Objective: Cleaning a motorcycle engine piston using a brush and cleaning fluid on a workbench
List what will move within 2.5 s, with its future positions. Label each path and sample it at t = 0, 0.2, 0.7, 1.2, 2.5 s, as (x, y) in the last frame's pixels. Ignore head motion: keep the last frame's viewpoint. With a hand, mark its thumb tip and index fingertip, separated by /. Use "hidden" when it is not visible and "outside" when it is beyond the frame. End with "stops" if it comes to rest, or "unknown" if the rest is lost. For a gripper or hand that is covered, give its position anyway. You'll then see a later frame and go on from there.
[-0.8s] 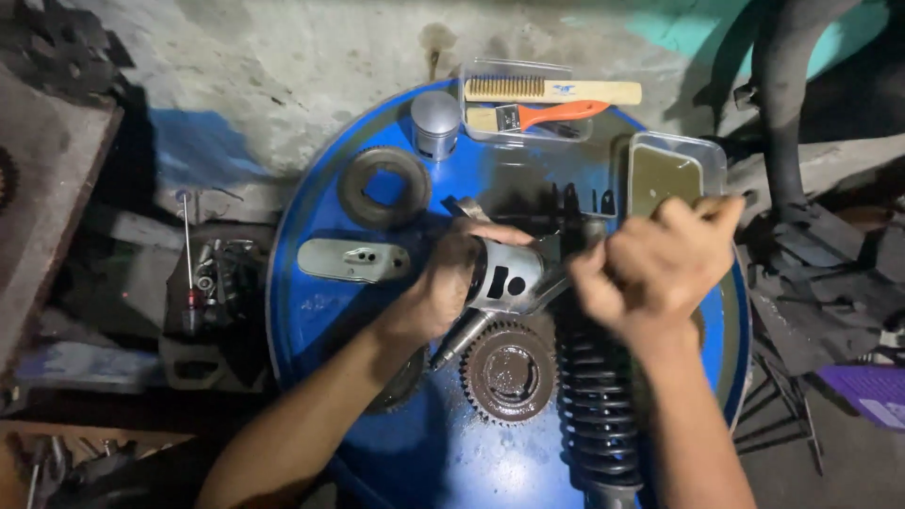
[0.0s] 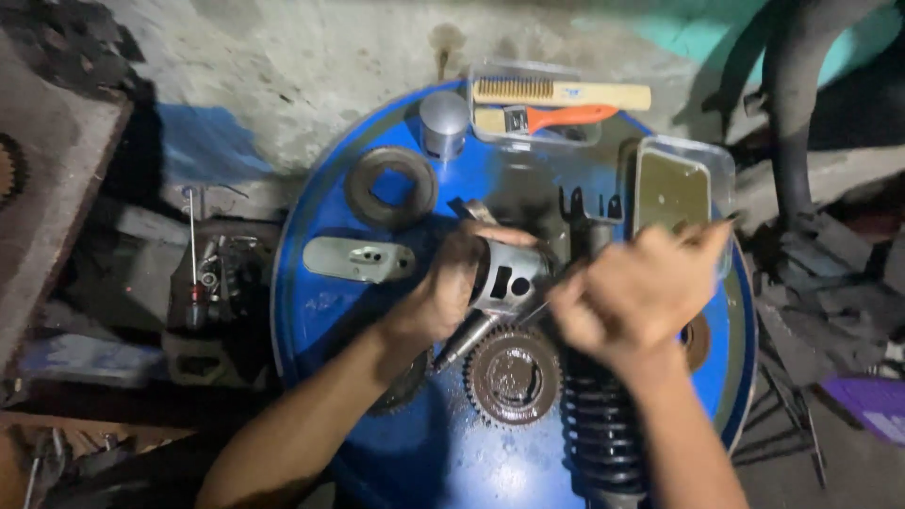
small dark-handled cleaning brush: (549, 301) (568, 277) (554, 291) (558, 291) (594, 309)
left hand: (497, 237)/(548, 256) (481, 237)/(543, 250) (486, 235)/(539, 246) (515, 242)/(543, 261) (485, 269)/(539, 247)
right hand: (596, 257)/(609, 294) (613, 237)/(635, 286) (584, 250)/(610, 292) (593, 247)/(614, 291) (641, 316)/(665, 346)

